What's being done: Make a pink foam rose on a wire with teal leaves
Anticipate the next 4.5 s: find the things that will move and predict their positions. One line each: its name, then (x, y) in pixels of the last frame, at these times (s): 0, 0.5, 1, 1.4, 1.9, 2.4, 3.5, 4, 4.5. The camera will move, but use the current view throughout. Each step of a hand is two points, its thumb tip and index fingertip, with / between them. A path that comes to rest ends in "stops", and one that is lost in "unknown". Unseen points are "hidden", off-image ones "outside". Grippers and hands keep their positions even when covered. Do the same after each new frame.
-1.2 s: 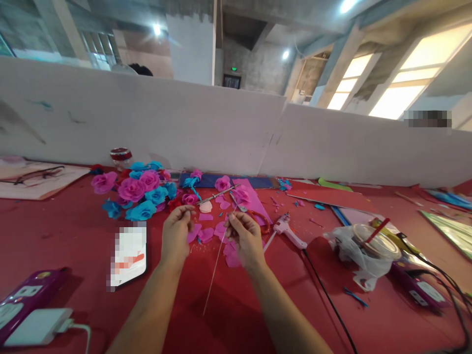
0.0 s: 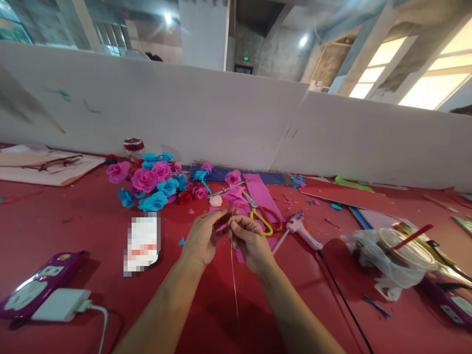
left hand: (227, 209)/(232, 209) (230, 210)/(230, 208) (235, 214)/(238, 213) (246, 216)/(246, 216) (236, 210)/(235, 214) (237, 209)/(237, 217) (240, 213)/(233, 234) (239, 212)/(231, 235) (244, 216)/(244, 216)
right hand: (230, 222)/(229, 226) (231, 223)/(231, 226) (238, 215)/(237, 215) (242, 212)/(242, 217) (241, 214)/(238, 218) (240, 215)/(238, 220) (240, 216)/(238, 223) (239, 218)/(236, 223) (244, 216)/(242, 216)

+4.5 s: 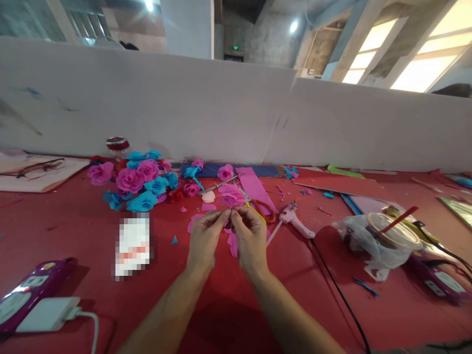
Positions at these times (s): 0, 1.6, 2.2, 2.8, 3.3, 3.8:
pink foam rose on a wire stem: (232, 196) (187, 200) (195, 212) (173, 197) (154, 191) (143, 178)
left hand: (233, 212)/(233, 212) (195, 199)/(186, 193) (199, 210)/(188, 204) (185, 196)/(182, 196) (167, 191)/(167, 196) (164, 190)/(159, 194)
right hand: (233, 211)/(231, 211) (295, 225)/(299, 219) stops

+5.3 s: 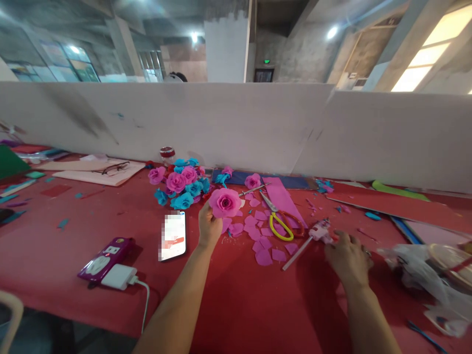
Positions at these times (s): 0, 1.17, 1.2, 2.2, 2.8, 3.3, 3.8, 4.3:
pink foam rose on a wire stem: (225, 204) (225, 196) (226, 197) (245, 209) (259, 226) (263, 227) stops
pink hot glue gun: (322, 233) (322, 233) (322, 233) (322, 233) (337, 242) (302, 283) (300, 281) (305, 276)
pink foam petal: hidden hidden hidden (265, 234) (270, 261) stops
left hand: (223, 206)/(224, 207) (224, 207)/(223, 206) (227, 209)/(225, 208) (261, 235)/(256, 230) (266, 256)/(266, 251) (265, 260)/(265, 256) (266, 262)/(266, 256) (263, 264)/(264, 256)
right hand: (332, 242)/(336, 233) (253, 221)/(252, 224) (254, 221)/(252, 223) (275, 226)/(271, 231) (336, 249)/(335, 239) (300, 294)/(291, 289) (297, 292)/(284, 277) (302, 286)/(295, 281)

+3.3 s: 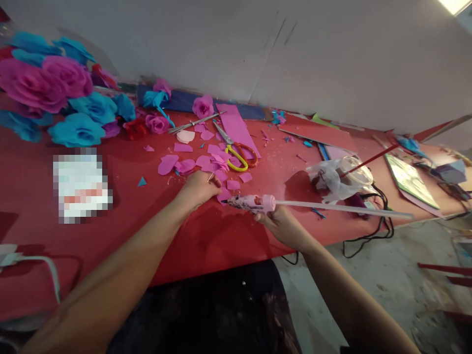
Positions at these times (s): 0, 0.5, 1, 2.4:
pink foam rose on a wire stem: (217, 160) (218, 161) (219, 162) (210, 141)
pink hot glue gun: (254, 204) (253, 202) (257, 198) (285, 162)
pink foam petal: (223, 195) (225, 196) (225, 194) (219, 166)
left hand: (220, 192)/(220, 188) (221, 194)/(220, 189) (217, 196)/(219, 189) (226, 181)/(214, 165)
right hand: (252, 212)/(243, 210) (249, 212)/(237, 203) (253, 206)/(247, 204) (224, 173)/(221, 177)

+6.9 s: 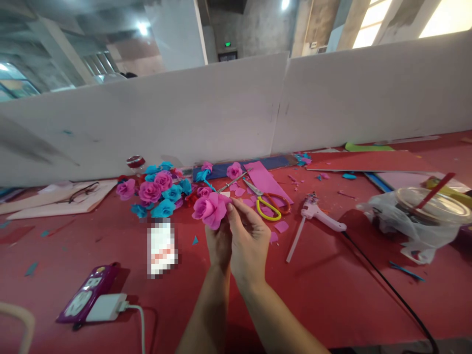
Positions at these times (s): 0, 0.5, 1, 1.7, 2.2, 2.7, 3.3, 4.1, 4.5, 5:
pink foam rose on a wire stem: hidden hidden hidden (214, 202) (216, 204) (233, 206) (243, 196) (237, 200) stops
pink foam petal: (223, 203) (226, 205) (220, 204) (220, 210) (223, 207) (235, 215) hidden hidden hidden hidden
right hand: (229, 206)/(228, 198) (235, 208)/(236, 200) (237, 212)/(238, 204) (232, 212)/(229, 208) (243, 213)/(239, 209) (241, 225)/(243, 232) (249, 212)/(252, 213) (241, 217)/(241, 220) stops

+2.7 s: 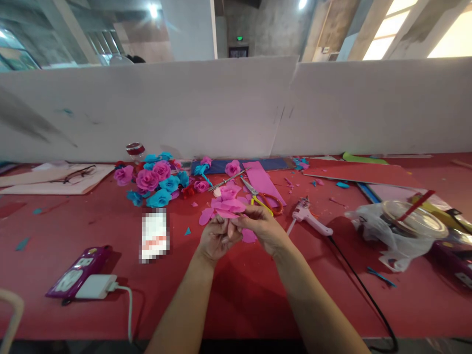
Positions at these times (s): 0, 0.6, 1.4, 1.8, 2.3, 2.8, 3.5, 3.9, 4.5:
pink foam rose on a wire stem: (228, 201) (239, 192) (233, 196) (231, 196) (231, 196) (231, 196) (231, 199) (235, 200) (233, 216)
left hand: (231, 221)/(232, 235) (233, 207)/(232, 206) (232, 210)/(232, 205) (228, 208)/(230, 208) (225, 203)/(226, 204) (229, 207)/(230, 203) (229, 206)/(230, 200) (232, 211)/(232, 207) (231, 210)/(230, 212)
right hand: (234, 219)/(235, 226) (242, 208)/(245, 210) (234, 212)/(235, 215) (233, 213)/(233, 213) (233, 213)/(234, 214) (233, 214)/(234, 215) (230, 216)/(230, 217) (232, 216)/(231, 215) (257, 196)/(245, 200)

